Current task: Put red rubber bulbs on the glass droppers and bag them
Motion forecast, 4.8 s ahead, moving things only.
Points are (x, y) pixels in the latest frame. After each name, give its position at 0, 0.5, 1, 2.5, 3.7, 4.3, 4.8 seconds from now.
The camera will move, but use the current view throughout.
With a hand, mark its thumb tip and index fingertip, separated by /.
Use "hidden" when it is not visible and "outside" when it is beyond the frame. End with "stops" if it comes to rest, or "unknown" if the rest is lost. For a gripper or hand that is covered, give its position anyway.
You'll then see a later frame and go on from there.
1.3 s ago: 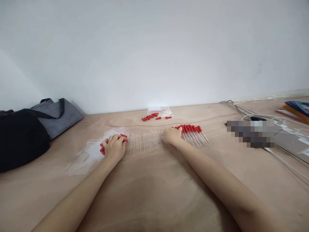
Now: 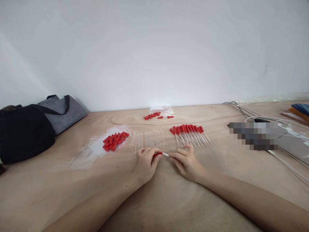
red rubber bulb: (158, 153) (159, 157) (158, 161) (186, 126) stops
clear glass dropper tube: (166, 155) (166, 157) (167, 160) (190, 135) hidden hidden hidden
clear glass dropper tube: hidden hidden hidden hidden hidden (176, 143) (169, 155)
left hand: (160, 154)/(161, 155) (161, 158)/(162, 160) (163, 161)/(163, 162) (144, 145)/(143, 141) (124, 137)/(123, 137) (155, 155)/(157, 154) (160, 157)/(162, 157)
right hand: (173, 158)/(168, 158) (177, 159)/(168, 159) (176, 159)/(167, 160) (193, 133)/(189, 131) (164, 134)/(166, 138) (177, 142)/(173, 141) (178, 157)/(172, 156)

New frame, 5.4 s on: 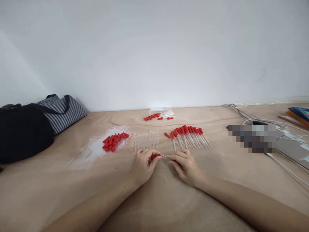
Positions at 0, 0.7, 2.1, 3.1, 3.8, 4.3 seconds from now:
red rubber bulb: (155, 156) (157, 160) (171, 133) (170, 130) hidden hidden
clear glass dropper tube: (165, 157) (166, 160) (176, 137) hidden hidden hidden
left hand: (160, 156)/(160, 157) (161, 161)/(162, 162) (160, 158)/(161, 155) (126, 132)/(128, 133) (126, 135)/(128, 135) (135, 130)/(134, 128)
right hand: (172, 162)/(166, 159) (179, 161)/(167, 159) (179, 140)/(177, 140) (173, 140)/(172, 140) (169, 138)/(167, 133) (172, 140)/(170, 140)

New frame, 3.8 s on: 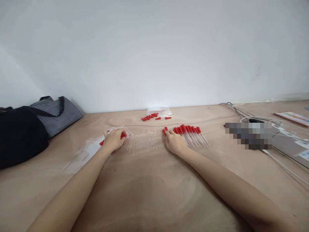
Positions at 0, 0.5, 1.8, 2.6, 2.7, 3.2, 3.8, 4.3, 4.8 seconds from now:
red rubber bulb: hidden (130, 129) (148, 158) (156, 159) (156, 159) (156, 162) (156, 166) (156, 167) (157, 163)
clear glass dropper tube: hidden hidden (156, 137) (167, 158) (167, 159) (166, 162) (166, 165) (166, 165) (167, 162)
left hand: (123, 137)/(125, 136) (133, 131)/(132, 129) (150, 159)/(151, 158) (158, 162)/(160, 158) (158, 161)/(160, 159) (160, 163)/(161, 163) (163, 167)/(163, 167) (164, 167)/(163, 167) (162, 165)/(162, 165)
right hand: (167, 138)/(165, 133) (170, 140)/(168, 140) (159, 135)/(159, 134) (173, 161)/(169, 162) (172, 162)/(168, 163) (173, 166)/(169, 167) (174, 166)/(167, 166) (171, 166)/(165, 167) (172, 164)/(167, 164)

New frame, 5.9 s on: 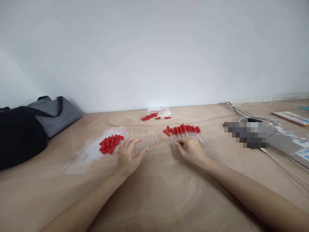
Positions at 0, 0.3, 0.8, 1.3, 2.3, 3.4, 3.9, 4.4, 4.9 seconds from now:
red rubber bulb: hidden hidden hidden (128, 139) (156, 156) (158, 162) (158, 165) (158, 163) (155, 160)
clear glass dropper tube: hidden hidden hidden (155, 141) (170, 154) (166, 161) (166, 163) (166, 162) (165, 159)
left hand: (145, 148)/(143, 141) (121, 139)/(120, 137) (122, 140)/(118, 140) (129, 139)/(128, 141) (159, 158)/(160, 156) (161, 161)/(162, 162) (163, 164)/(163, 167) (163, 163)/(162, 164) (160, 161)/(160, 157)
right hand: (177, 144)/(175, 145) (175, 136)/(174, 131) (170, 136)/(171, 134) (156, 139)/(157, 140) (178, 156)/(170, 154) (174, 163)/(168, 164) (175, 163)/(168, 164) (171, 162)/(166, 163) (171, 159)/(170, 160)

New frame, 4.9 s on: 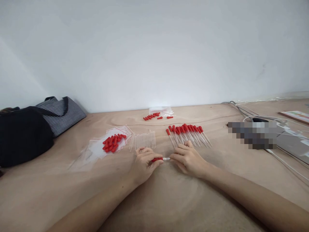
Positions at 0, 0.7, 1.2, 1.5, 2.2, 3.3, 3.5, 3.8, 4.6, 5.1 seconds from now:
red rubber bulb: (157, 159) (170, 129) hidden hidden hidden hidden hidden hidden hidden hidden
red rubber bulb: hidden hidden hidden hidden hidden (159, 156) (159, 155) (157, 155) (158, 160) (159, 162)
clear glass dropper tube: hidden hidden (155, 140) (155, 140) (172, 138) (170, 154) (169, 154) (167, 156) (167, 159) (167, 160)
left hand: (162, 161)/(162, 156) (125, 143)/(122, 140) (122, 141)/(120, 139) (120, 140)/(116, 139) (119, 139)/(119, 139) (161, 158)/(161, 157) (161, 158)/(161, 157) (161, 156)/(162, 156) (161, 161)/(163, 159) (164, 163)/(165, 161)
right hand: (173, 158)/(172, 160) (173, 135)/(174, 131) (154, 137)/(158, 138) (155, 137)/(158, 137) (174, 142)/(175, 147) (178, 157)/(171, 156) (176, 158)/(170, 157) (173, 162)/(169, 161) (179, 162)/(168, 161) (177, 163)/(166, 163)

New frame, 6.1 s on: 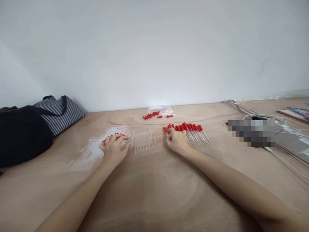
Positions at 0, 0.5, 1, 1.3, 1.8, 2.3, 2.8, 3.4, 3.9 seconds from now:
red rubber bulb: hidden hidden hidden (138, 146) (158, 155) (157, 155) (158, 159) (157, 159) (157, 161)
clear glass dropper tube: hidden (155, 139) (154, 138) (165, 136) (170, 153) (166, 154) (166, 157) stops
left hand: (129, 142)/(128, 139) (121, 142)/(118, 139) (117, 143)/(114, 145) (139, 145)/(139, 146) (161, 156)/(163, 156) (161, 156)/(164, 154) (162, 160)/(166, 158) (161, 162)/(161, 154) (162, 162)/(163, 160)
right hand: (170, 137)/(168, 133) (160, 134)/(161, 135) (155, 136)/(155, 137) (168, 140)/(168, 140) (177, 155)/(169, 153) (173, 159)/(166, 157) (178, 159)/(167, 159) (173, 157)/(168, 157) (173, 158)/(168, 160)

